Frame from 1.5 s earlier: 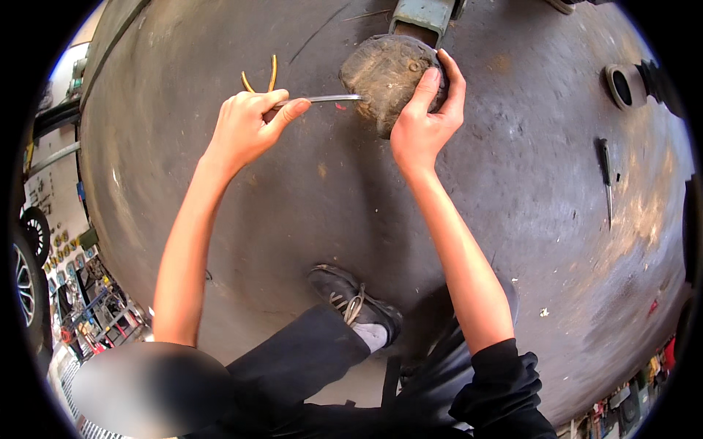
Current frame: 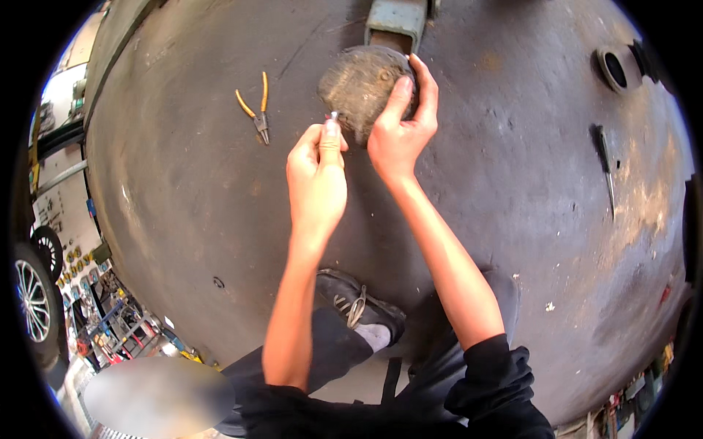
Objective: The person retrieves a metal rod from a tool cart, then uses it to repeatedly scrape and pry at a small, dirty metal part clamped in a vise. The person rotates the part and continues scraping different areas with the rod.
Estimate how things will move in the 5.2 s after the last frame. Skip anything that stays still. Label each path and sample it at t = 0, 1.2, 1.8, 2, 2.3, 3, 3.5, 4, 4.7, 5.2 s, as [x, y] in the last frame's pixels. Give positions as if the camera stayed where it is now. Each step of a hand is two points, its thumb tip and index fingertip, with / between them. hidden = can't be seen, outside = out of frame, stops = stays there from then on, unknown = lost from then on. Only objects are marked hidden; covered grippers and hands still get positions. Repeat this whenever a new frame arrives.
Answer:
long silver L-shaped hex key: [333, 121] [295, 108] [302, 120] [287, 140] [288, 170] [324, 227] [332, 199] [336, 183] [375, 87] [323, 99]
round dirty worn lift pad: [368, 92] [367, 94] [367, 95] [372, 93] [386, 85] [411, 71] [408, 79] [365, 106] stops
left hand: [322, 125]/[335, 150] [319, 116]/[299, 110] [302, 125]/[281, 133] [284, 144]/[267, 163] [292, 170]/[292, 187] [356, 206]/[363, 209] [346, 186]/[357, 193] [360, 137]/[382, 163] [247, 176]/[258, 168] [291, 116]/[299, 80]
right hand: [405, 83]/[414, 62] [403, 83]/[414, 63] [404, 84]/[415, 65] [409, 79]/[419, 64] [420, 71]/[431, 61] [412, 115]/[447, 33] [398, 125]/[450, 42] [358, 141]/[390, 142] [418, 44]/[435, 39] [318, 84]/[350, 67]

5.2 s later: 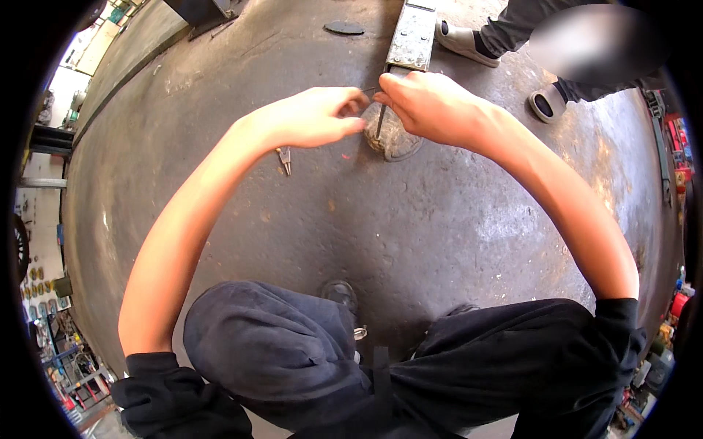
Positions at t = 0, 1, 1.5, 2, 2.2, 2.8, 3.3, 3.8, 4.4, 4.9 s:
long silver L-shaped hex key: [382, 113] [391, 116] [395, 109] [450, 186] stops
left hand: [355, 124]/[353, 109] [384, 103]/[380, 99] [394, 93]/[392, 69] [269, 65]/[280, 60] [220, 111]/[218, 106] [283, 208]/[276, 192] [309, 189]/[299, 175] [331, 179]/[322, 164] [311, 202]/[299, 196] [317, 205]/[304, 199]
right hand: [382, 104]/[396, 100] [366, 123]/[362, 114] [379, 115]/[378, 113] [420, 171]/[413, 153] [427, 235]/[417, 224] [431, 248]/[419, 237] [436, 254]/[424, 243] [437, 257]/[424, 247] [437, 265]/[423, 255] [438, 268]/[427, 256]

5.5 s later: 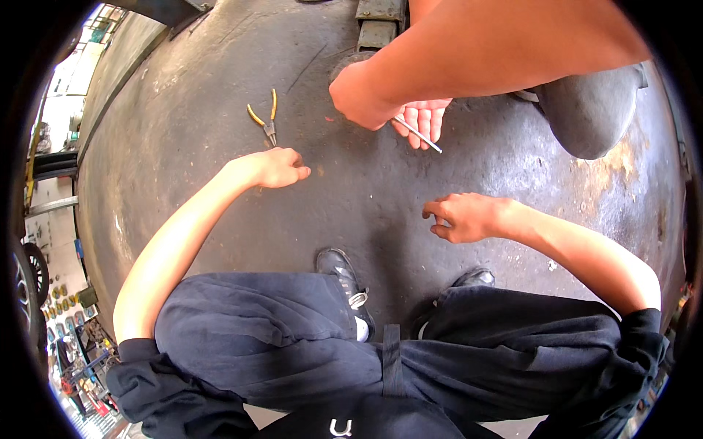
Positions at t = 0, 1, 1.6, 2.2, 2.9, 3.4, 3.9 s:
long silver L-shaped hex key: [412, 130] [412, 130] [412, 130] [412, 130] [412, 130] [346, 48] [310, 76]
left hand: [305, 171]/[295, 168] [311, 176]/[302, 170] [311, 212]/[291, 211] [288, 230]/[268, 230] [297, 155]/[295, 143] [337, 41]/[349, 29] [282, 98]/[269, 97]
right hand: [439, 230]/[432, 216] [450, 228]/[445, 214] [447, 221]/[446, 210] [438, 209]/[437, 199] [444, 204]/[450, 197] [379, 65]/[390, 60] [381, 62]/[387, 60]

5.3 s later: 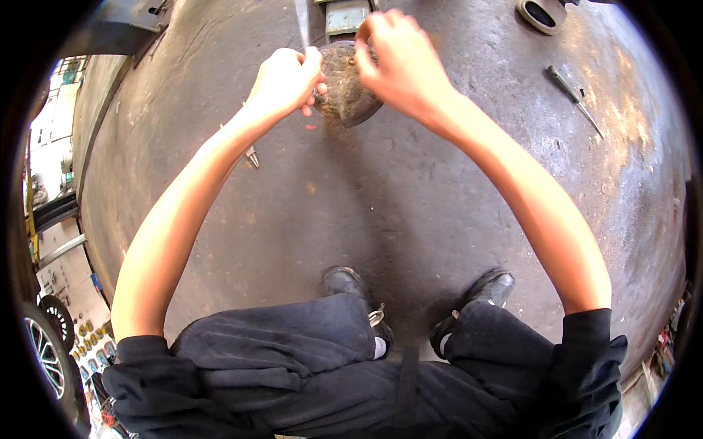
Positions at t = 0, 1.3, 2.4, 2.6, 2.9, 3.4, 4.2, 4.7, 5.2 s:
long silver L-shaped hex key: [305, 38] [381, 106] [340, 139] [370, 119] [363, 52] [272, 75] [348, 54] [261, 81] [317, 50]
left hand: [315, 54]/[314, 83] [384, 95]/[411, 115] [266, 136]/[261, 128] [324, 106]/[323, 96] [332, 94]/[316, 96] [331, 132]/[303, 148] [331, 97]/[325, 88] [324, 93]/[311, 95] [307, 121]/[309, 117]
right hand: [356, 53]/[362, 41] [422, 104]/[414, 111] [373, 209]/[367, 205] [438, 166]/[436, 167] [456, 52]/[441, 51] [288, 90]/[297, 82] [385, 72]/[378, 56] [273, 80]/[292, 75] [316, 60]/[317, 90]

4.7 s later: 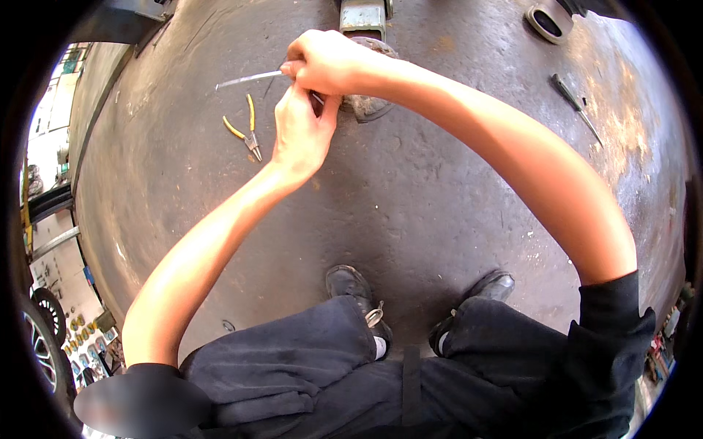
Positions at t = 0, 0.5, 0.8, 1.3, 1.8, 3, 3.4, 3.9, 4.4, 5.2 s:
long silver L-shaped hex key: [269, 75] [330, 47] [328, 96] [365, 178] [393, 349] [397, 47] [428, 24] [434, 27] [444, 37] [414, 43]
small rusty bolt: hidden [323, 113] [321, 166] [330, 253] [343, 276] [319, 223] stops
left hand: [334, 90]/[320, 91] [321, 115]/[321, 111] [315, 170]/[319, 162] [334, 256]/[324, 243] [328, 271]/[322, 291] [283, 208]/[275, 192] [300, 229]/[292, 215] [307, 207]/[301, 190] [319, 169]/[317, 154] [343, 43]/[334, 33]
right hand: [283, 74]/[301, 70] [332, 55]/[330, 85] [334, 111]/[325, 113] [358, 172]/[347, 182] [349, 270]/[383, 306] [389, 54]/[401, 48] [391, 54]/[386, 46] [407, 54]/[387, 47] [408, 57]/[389, 51] [399, 44]/[393, 41]

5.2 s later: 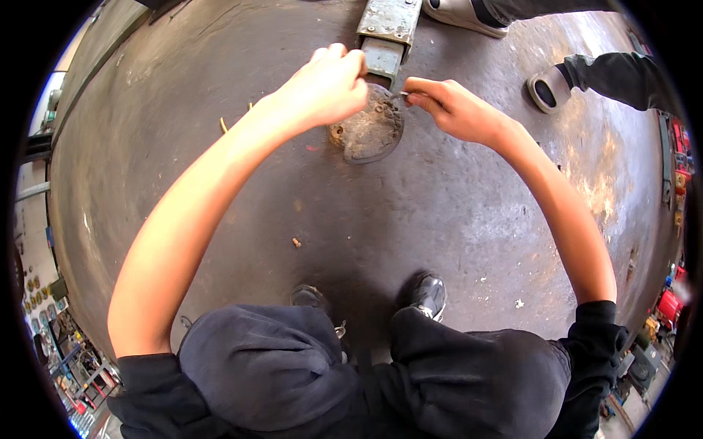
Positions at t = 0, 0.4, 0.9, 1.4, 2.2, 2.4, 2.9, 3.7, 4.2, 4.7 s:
long silver L-shaped hex key: [423, 99] [413, 104] hidden hidden [452, 107] [446, 102] [435, 100] [425, 117] [426, 101] [422, 91]
round dirty worn lift pad: [368, 124] [368, 124] [371, 121] [372, 123] [374, 124] [372, 123] [374, 118] [383, 118] [378, 118] [372, 122]
left hand: [361, 84]/[354, 69] [378, 167]/[349, 78] [378, 162]/[353, 78] [386, 166]/[359, 84] [389, 170]/[363, 88] [385, 168]/[360, 85] [392, 155]/[356, 76] [399, 153]/[385, 80] [397, 138]/[363, 77] [373, 103]/[356, 74]
right hand: [411, 97]/[405, 91] [401, 104]/[398, 97] [395, 116]/[403, 108] [405, 118]/[410, 111] [419, 128]/[414, 116] [405, 125]/[402, 106] [459, 106]/[472, 102] [451, 129]/[462, 131] [449, 111]/[462, 115] [448, 94]/[455, 89]

